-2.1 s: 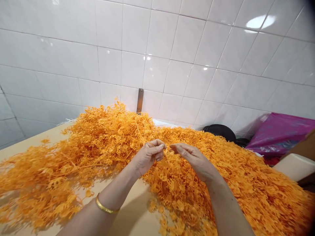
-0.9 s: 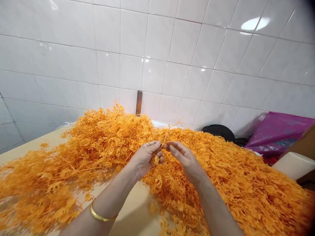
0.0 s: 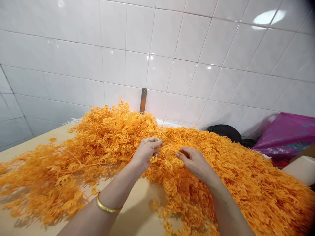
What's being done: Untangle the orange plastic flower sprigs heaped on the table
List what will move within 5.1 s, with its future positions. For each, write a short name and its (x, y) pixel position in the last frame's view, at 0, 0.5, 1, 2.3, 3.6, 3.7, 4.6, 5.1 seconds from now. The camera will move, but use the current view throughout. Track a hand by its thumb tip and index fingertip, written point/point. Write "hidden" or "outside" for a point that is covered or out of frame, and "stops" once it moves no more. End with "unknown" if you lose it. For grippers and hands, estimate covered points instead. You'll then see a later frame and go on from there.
orange plastic flower sprig: (162, 149) (164, 152) (166, 154) (170, 154) (168, 157) (165, 157) (174, 161) (168, 158)
left hand: (164, 140)/(161, 145) (165, 144)/(165, 149) (165, 151)/(165, 146) (169, 149)/(167, 151) (168, 150)/(168, 150) (164, 148)/(166, 148) (180, 160)/(175, 163) (171, 156)/(167, 160)
right hand: (177, 153)/(180, 159) (181, 149)/(184, 155) (191, 148)/(190, 145) (174, 149)/(173, 154) (205, 136)/(207, 137) (205, 138)/(202, 135) (181, 149)/(178, 151) (213, 138)/(208, 138)

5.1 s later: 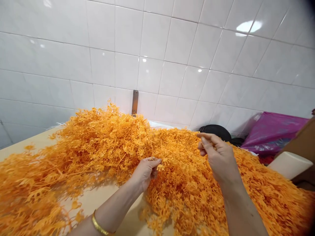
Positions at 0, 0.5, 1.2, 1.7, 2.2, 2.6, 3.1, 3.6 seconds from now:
orange plastic flower sprig: (159, 162) (162, 163) (164, 175) (160, 156) (165, 156) (153, 152) (158, 155) (149, 150)
left hand: (163, 159)/(158, 164) (164, 161)/(160, 162) (170, 171)/(164, 176) (161, 152)/(160, 155) (170, 156)/(166, 163) (159, 150)/(155, 153) (162, 155)/(157, 160) (159, 153)/(152, 160)
right hand: (203, 139)/(198, 140) (168, 158)/(178, 164) (208, 137)/(207, 142) (168, 160)/(182, 172) (175, 143)/(184, 157) (195, 150)/(194, 149) (160, 161)/(168, 171) (161, 205)/(170, 216)

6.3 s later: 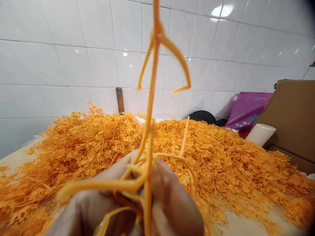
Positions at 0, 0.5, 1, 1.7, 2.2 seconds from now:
orange plastic flower sprig: hidden (145, 148) (136, 126) (147, 150) (148, 157)

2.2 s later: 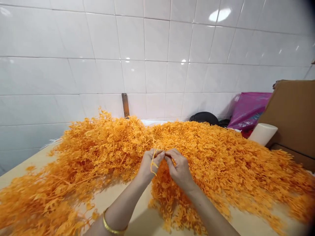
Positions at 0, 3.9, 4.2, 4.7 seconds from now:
left hand: (167, 153)/(168, 157) (163, 153)/(166, 149) (162, 152)/(165, 147) (169, 158)/(164, 164)
right hand: (168, 156)/(163, 158) (202, 151)/(202, 153) (168, 145)/(165, 152) (175, 144)/(173, 150)

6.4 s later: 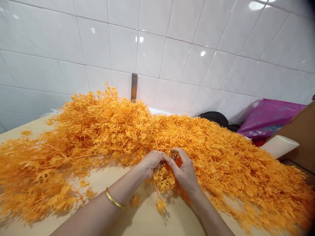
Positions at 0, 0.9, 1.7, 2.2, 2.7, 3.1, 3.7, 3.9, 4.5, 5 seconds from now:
orange plastic flower sprig: (162, 176) (151, 174) (151, 162) (148, 159) (155, 161) (150, 162) (155, 161) (155, 159) (153, 160) (152, 160)
right hand: (169, 158)/(170, 153) (208, 142)/(209, 138) (171, 136)/(169, 136) (171, 131)/(172, 136) (172, 132)/(174, 133) (168, 132)/(170, 134) (165, 136)/(166, 127) (161, 142)/(162, 133) (167, 136)/(169, 139) (163, 137)/(166, 139)

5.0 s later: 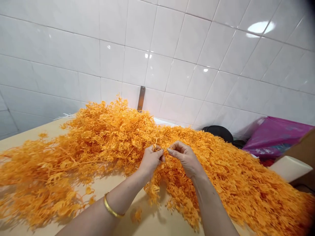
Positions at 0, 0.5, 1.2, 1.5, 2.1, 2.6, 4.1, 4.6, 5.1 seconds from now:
orange plastic flower sprig: (157, 170) (157, 171) (157, 175) (159, 178) (159, 176) (160, 176) (160, 181) (158, 175) (160, 180)
left hand: (165, 149)/(161, 150) (166, 146)/(160, 149) (169, 153)/(164, 153) (173, 157)/(169, 158) (164, 146)/(161, 149) (165, 146)/(161, 148) (163, 145)/(158, 151) (158, 143)/(155, 149) (160, 144)/(156, 150)
right hand: (169, 148)/(172, 150) (169, 148)/(169, 148) (179, 143)/(179, 145) (169, 148)/(172, 152) (178, 144)/(180, 152) (171, 146)/(179, 155) (188, 137)/(190, 143) (169, 155)/(164, 148) (187, 140)/(188, 143)

